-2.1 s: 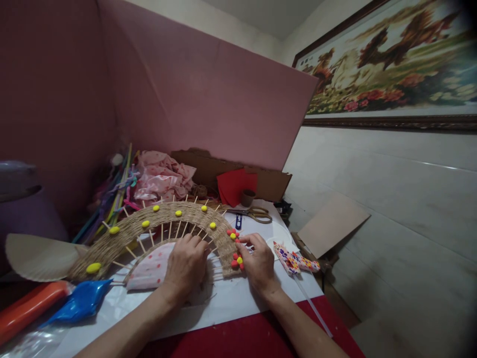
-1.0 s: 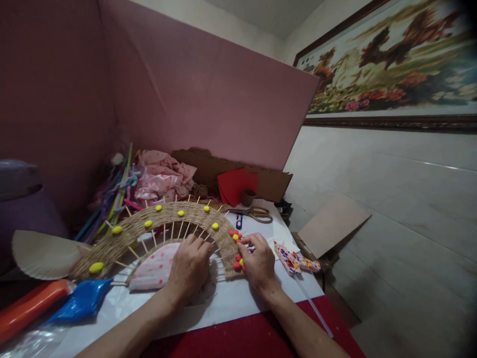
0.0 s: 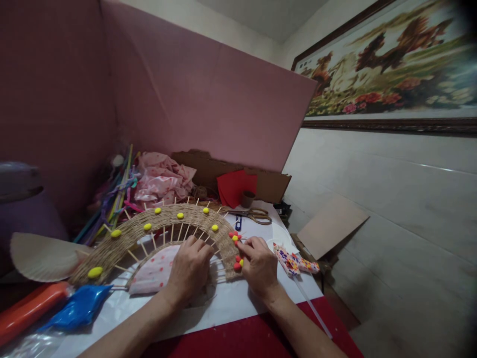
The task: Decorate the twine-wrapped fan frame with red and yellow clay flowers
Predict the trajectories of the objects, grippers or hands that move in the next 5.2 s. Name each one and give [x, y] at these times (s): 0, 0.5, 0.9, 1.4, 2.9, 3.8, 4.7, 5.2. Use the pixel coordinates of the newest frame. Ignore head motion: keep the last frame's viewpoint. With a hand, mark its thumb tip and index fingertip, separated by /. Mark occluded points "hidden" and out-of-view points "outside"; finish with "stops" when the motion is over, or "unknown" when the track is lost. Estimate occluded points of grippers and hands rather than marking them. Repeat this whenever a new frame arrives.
red clay lump: hidden hidden hidden hidden hidden [215, 241] [224, 257] [224, 260]
left hand: [209, 251]/[212, 257] [209, 251]/[212, 258] [209, 251]/[212, 259] [211, 251]/[213, 259] [208, 251]/[212, 257] [221, 244]/[222, 236] [230, 257]/[227, 257] [230, 257]/[224, 257]
right hand: [248, 253]/[235, 246] [255, 248]/[241, 238] [253, 249]/[239, 242] [244, 240]/[239, 241] [250, 246]/[239, 240] [238, 255]/[231, 244] [231, 263]/[224, 260] [230, 263]/[225, 263]

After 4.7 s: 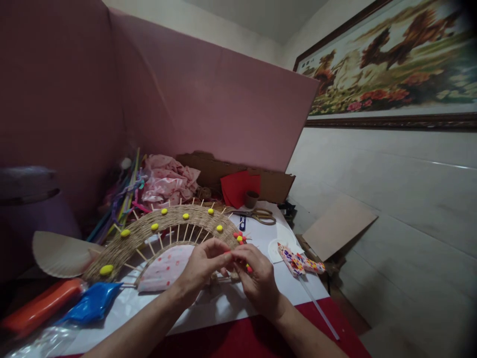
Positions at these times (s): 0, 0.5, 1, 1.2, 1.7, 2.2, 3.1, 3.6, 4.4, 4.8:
left hand: [235, 255]/[231, 255] [234, 255]/[228, 255] [229, 250]/[227, 249] [231, 254]/[228, 253] [232, 258]/[226, 257] [232, 261]/[225, 258] [231, 250]/[233, 254] [235, 258]/[232, 267] [231, 251]/[233, 254] [231, 248]/[231, 261]

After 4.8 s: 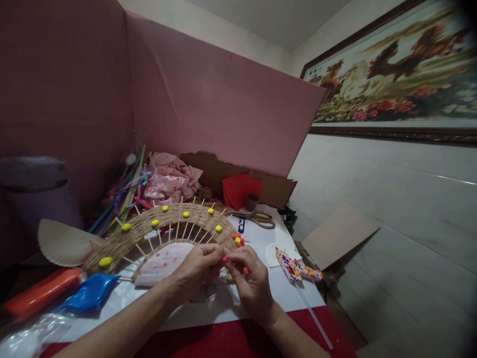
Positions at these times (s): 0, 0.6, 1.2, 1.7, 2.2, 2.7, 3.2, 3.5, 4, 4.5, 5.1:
left hand: [229, 248]/[228, 261] [231, 254]/[224, 265] [231, 255]/[224, 265] [227, 263]/[224, 267] [223, 243]/[224, 248] [228, 250]/[227, 255] [227, 245]/[230, 253] [229, 248]/[229, 254] [231, 250]/[224, 265] [234, 257]/[230, 251] [222, 242]/[222, 251]
right hand: [229, 264]/[226, 262] [232, 262]/[229, 263] [232, 265]/[226, 262] [230, 266]/[227, 270] [230, 267]/[223, 263] [230, 269]/[223, 271] [226, 271]/[221, 269] [229, 270]/[220, 268] [235, 262]/[226, 259] [246, 257]/[238, 250] [250, 252]/[244, 247]

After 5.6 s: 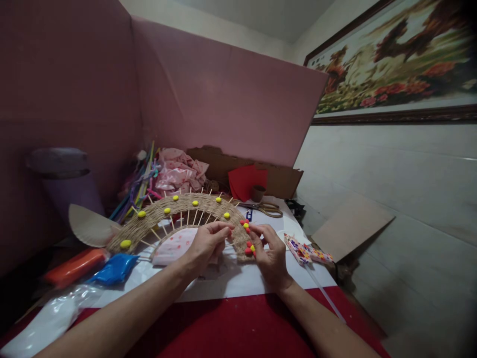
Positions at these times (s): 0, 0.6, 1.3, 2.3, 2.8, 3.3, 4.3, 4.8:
small red clay petal: [248, 230] [248, 231] hidden hidden [236, 229] [237, 220] [242, 222] [242, 224]
left hand: [235, 227]/[234, 230] [240, 235]/[234, 234] [244, 237]/[235, 245] [243, 235]/[238, 242] [237, 230]/[236, 232] [235, 223]/[237, 220] [236, 227]/[238, 228] [241, 225]/[242, 227]
right hand: [253, 234]/[248, 229] [251, 238]/[246, 237] [244, 245]/[239, 244] [254, 235]/[249, 232] [258, 227]/[252, 227] [262, 222]/[256, 221] [257, 219]/[252, 215] [256, 220]/[252, 215]

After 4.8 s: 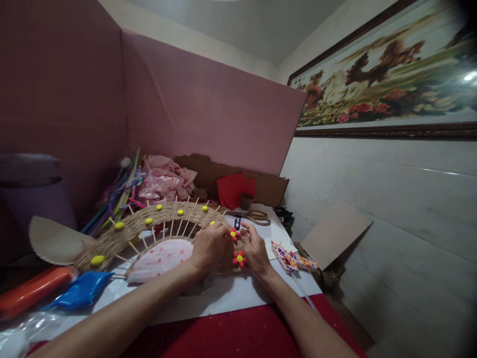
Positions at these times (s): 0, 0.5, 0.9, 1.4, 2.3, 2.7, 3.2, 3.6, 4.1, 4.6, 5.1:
left hand: [228, 235]/[229, 236] [229, 236]/[230, 239] [223, 237]/[228, 235] [227, 250]/[230, 237] [224, 245]/[231, 237] [220, 246]/[231, 236] [228, 249]/[235, 238] [221, 239]/[231, 228] [227, 240]/[234, 227] [227, 242]/[235, 230] [216, 238]/[212, 237]

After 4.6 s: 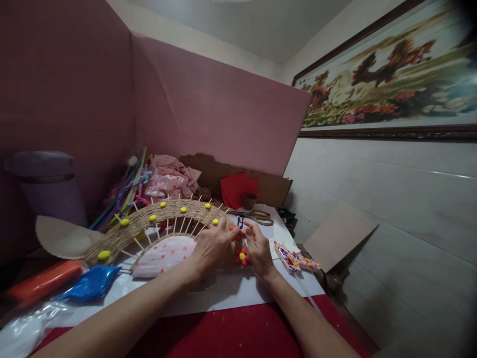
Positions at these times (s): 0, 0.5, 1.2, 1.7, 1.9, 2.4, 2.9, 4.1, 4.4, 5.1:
red clay lump: hidden [207, 235] [221, 258] [221, 260] [222, 259] [217, 263] [211, 240] hidden hidden [213, 262]
left hand: [230, 240]/[239, 228] [219, 236]/[216, 235] [224, 254]/[221, 257] [224, 258]/[219, 256] [223, 258]/[217, 258] [224, 261]/[216, 260] [213, 242]/[214, 241] [220, 251]/[222, 256] [219, 245]/[216, 259] [220, 250]/[218, 248]
right hand: [248, 228]/[243, 222] [253, 229]/[247, 227] [224, 261]/[221, 259] [223, 263]/[221, 262] [222, 263]/[220, 260] [221, 266]/[218, 266] [233, 252]/[234, 254] [229, 259]/[220, 254] [231, 258]/[222, 254] [230, 255]/[227, 250]

